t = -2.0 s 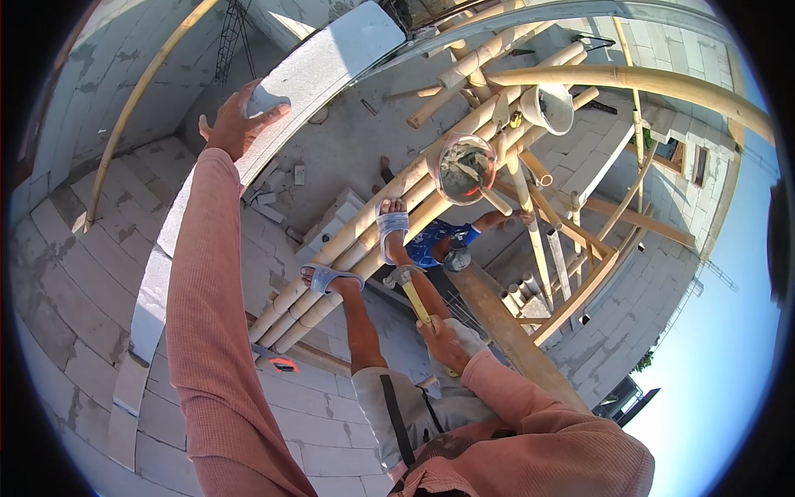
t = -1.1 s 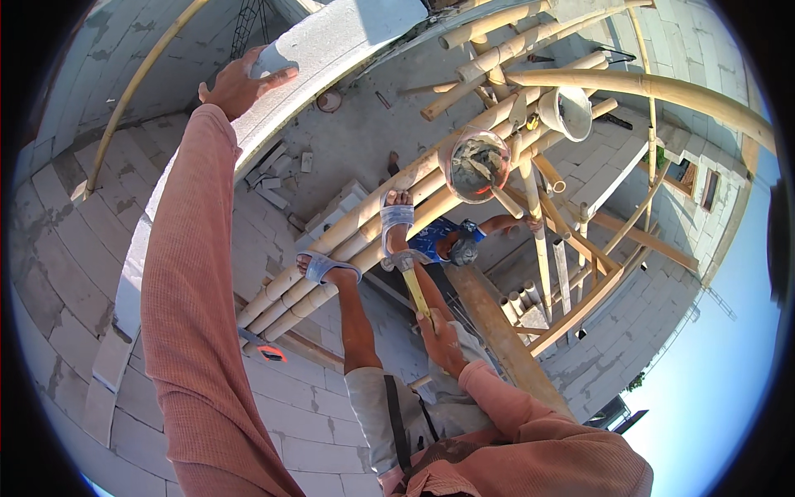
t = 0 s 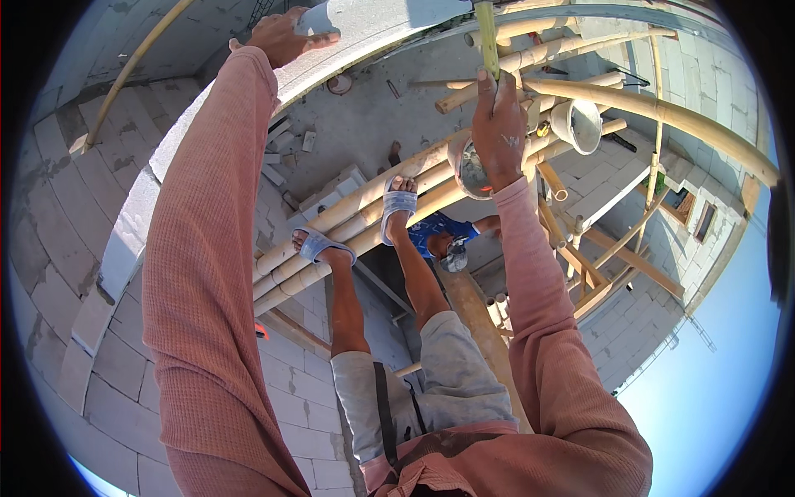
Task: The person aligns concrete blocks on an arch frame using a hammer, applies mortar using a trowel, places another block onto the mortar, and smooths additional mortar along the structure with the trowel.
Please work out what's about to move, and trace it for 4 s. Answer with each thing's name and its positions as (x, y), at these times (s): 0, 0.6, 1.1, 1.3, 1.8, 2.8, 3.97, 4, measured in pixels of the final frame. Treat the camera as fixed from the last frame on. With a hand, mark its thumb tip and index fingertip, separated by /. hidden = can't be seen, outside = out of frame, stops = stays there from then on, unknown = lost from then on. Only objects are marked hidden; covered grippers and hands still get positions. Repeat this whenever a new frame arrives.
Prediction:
claw hammer with yellow handle: (487, 37) (427, 266) (406, 267) (388, 275) (376, 288) (371, 286) (335, 261) (323, 260)
left hand: (337, 43)/(308, 10) (156, 154)/(151, 144) (169, 159)/(181, 140) (169, 167)/(176, 151) (171, 162)/(179, 140) (175, 151)/(178, 137) (175, 145)/(185, 136) (176, 145)/(185, 135)
right hand: (482, 77)/(492, 80) (434, 289)/(436, 293) (414, 292)/(421, 296) (398, 300)/(406, 303) (385, 310)/(398, 315) (381, 309)/(393, 306) (347, 297)/(357, 287) (336, 299)/(344, 284)

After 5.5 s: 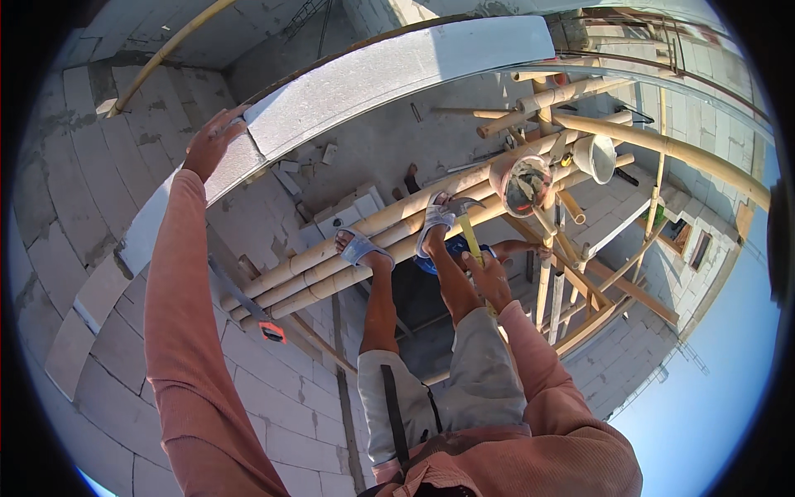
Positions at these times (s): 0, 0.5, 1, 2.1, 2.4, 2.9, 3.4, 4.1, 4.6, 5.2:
claw hammer with yellow handle: (471, 239) (476, 210) (480, 216) (471, 215) (478, 206) (478, 206) (478, 206) (478, 206) (478, 206) hidden
masonry trowel with wooden handle: (535, 207) (535, 207) (535, 207) (535, 207) (535, 207) (535, 199) (549, 196) (535, 215) (565, 197) (331, 54)
left hand: (239, 124)/(245, 108) (192, 116)/(190, 111) unknown
right hand: (466, 256)/(476, 260) (474, 217)/(479, 222) (457, 215)/(455, 219) (469, 222)/(473, 218) (520, 228)/(526, 226) (541, 212)/(551, 205) (556, 210)/(559, 207) (538, 231)/(536, 234) (568, 228)/(565, 221) (381, 105)/(387, 68)

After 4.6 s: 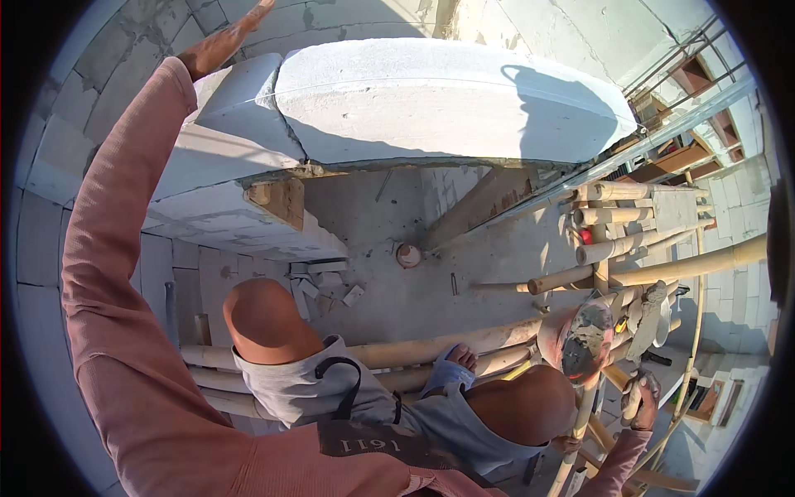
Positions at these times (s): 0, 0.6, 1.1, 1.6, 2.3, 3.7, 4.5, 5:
masonry trowel with wooden handle: (646, 342) (425, 31) (404, 33) (428, 28) (441, 45) (370, 52) (484, 33) (430, 33)
left hand: (260, 17)/(276, 0) (127, 265)/(144, 207) (187, 265)/(179, 204) unknown
right hand: (647, 383)/(640, 378) (466, 60)/(481, 38) (454, 51)/(452, 25) (469, 23)/(490, 36) (478, 32)/(518, 47) (378, 33)/(422, 43) (504, 31)/(536, 58) (446, 26)/(495, 39)

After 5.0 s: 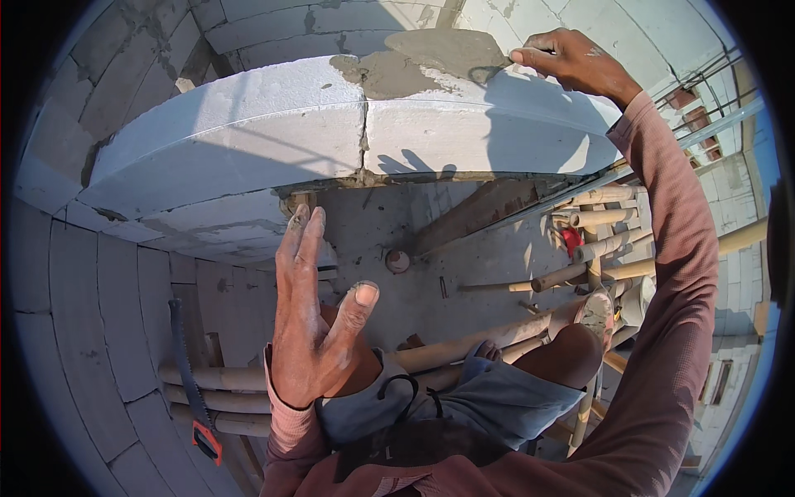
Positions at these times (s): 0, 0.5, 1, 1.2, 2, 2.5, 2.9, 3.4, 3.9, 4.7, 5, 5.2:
masonry trowel with wooden handle: (475, 55) (501, 36) (447, 57) (456, 50) (519, 108) (487, 75) (526, 99) (562, 115) (475, 149) (564, 181) (471, 103) (429, 100)
thin white guide string: (369, 101) (369, 101) (369, 101) (369, 101) (369, 101) (369, 101) (369, 101) (369, 101) (395, 90) (379, 110) (372, 111) (356, 116)
right hand: (512, 59)/(541, 73) (560, 68)/(562, 47) (486, 84)/(484, 77) (478, 54)/(484, 56) (563, 101)/(569, 118) (524, 63)/(536, 89) (561, 84)/(569, 103) (611, 131)/(591, 154) (506, 184)/(492, 194) (612, 233)/(593, 252) (509, 110)/(506, 142) (457, 112)/(468, 136)

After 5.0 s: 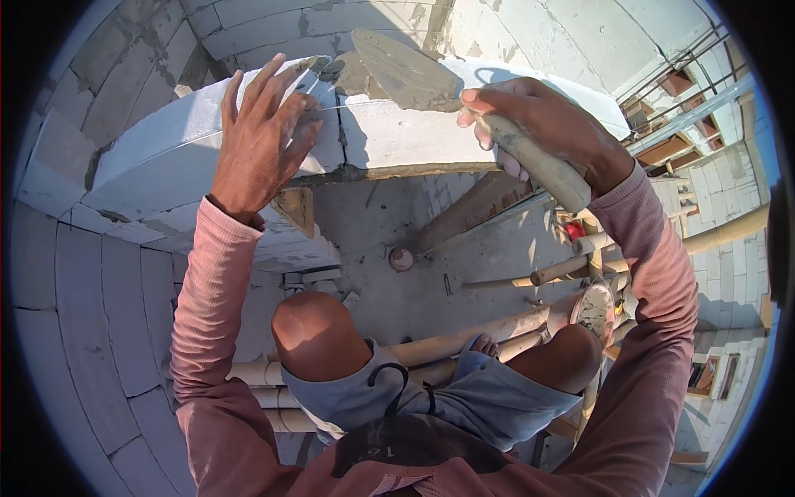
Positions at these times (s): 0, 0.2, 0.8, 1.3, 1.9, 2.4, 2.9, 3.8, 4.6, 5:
masonry trowel with wooden handle: (435, 89) (395, 90) (498, 94) (457, 72) (662, 161) (621, 329) (604, 326) (617, 335) (407, 172) (408, 141)
thin white guide string: (348, 106) (333, 112) (347, 109) (359, 101) (344, 87) stops
left hand: (305, 123)/(306, 105) (299, 127)/(300, 109) (297, 126)/(296, 109) (306, 118)/(304, 105) (323, 104)/(329, 83) (425, 146)/(446, 123) (442, 262)/(466, 243) (428, 303)/(447, 271) (417, 371)/(422, 337) (425, 369)/(429, 334)
right hand: (470, 92)/(476, 126) (420, 99)/(440, 123) (526, 101)/(536, 129) (472, 70)/(493, 91) (670, 200)/(654, 205) (634, 354)/(637, 342) (613, 349)/(617, 338) (595, 349)/(601, 347) (435, 207)/(435, 189) (447, 180)/(451, 168)

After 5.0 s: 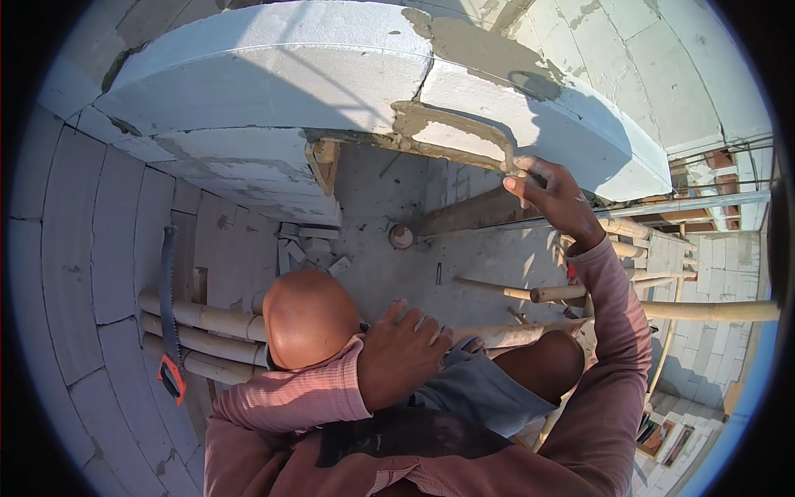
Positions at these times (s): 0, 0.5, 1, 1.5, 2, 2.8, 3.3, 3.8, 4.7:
masonry trowel with wooden handle: (478, 130) (513, 121) (471, 150) (493, 129) (457, 164) (438, 165) (501, 156) (493, 165) (556, 236)
right hand: (509, 183)/(509, 171) (547, 177)/(538, 171) (502, 186)/(489, 187) (516, 187)/(526, 171) (481, 211)/(486, 188) (458, 207)/(465, 187) (526, 198)/(524, 188) (513, 202)/(516, 187) (557, 240)/(540, 245)

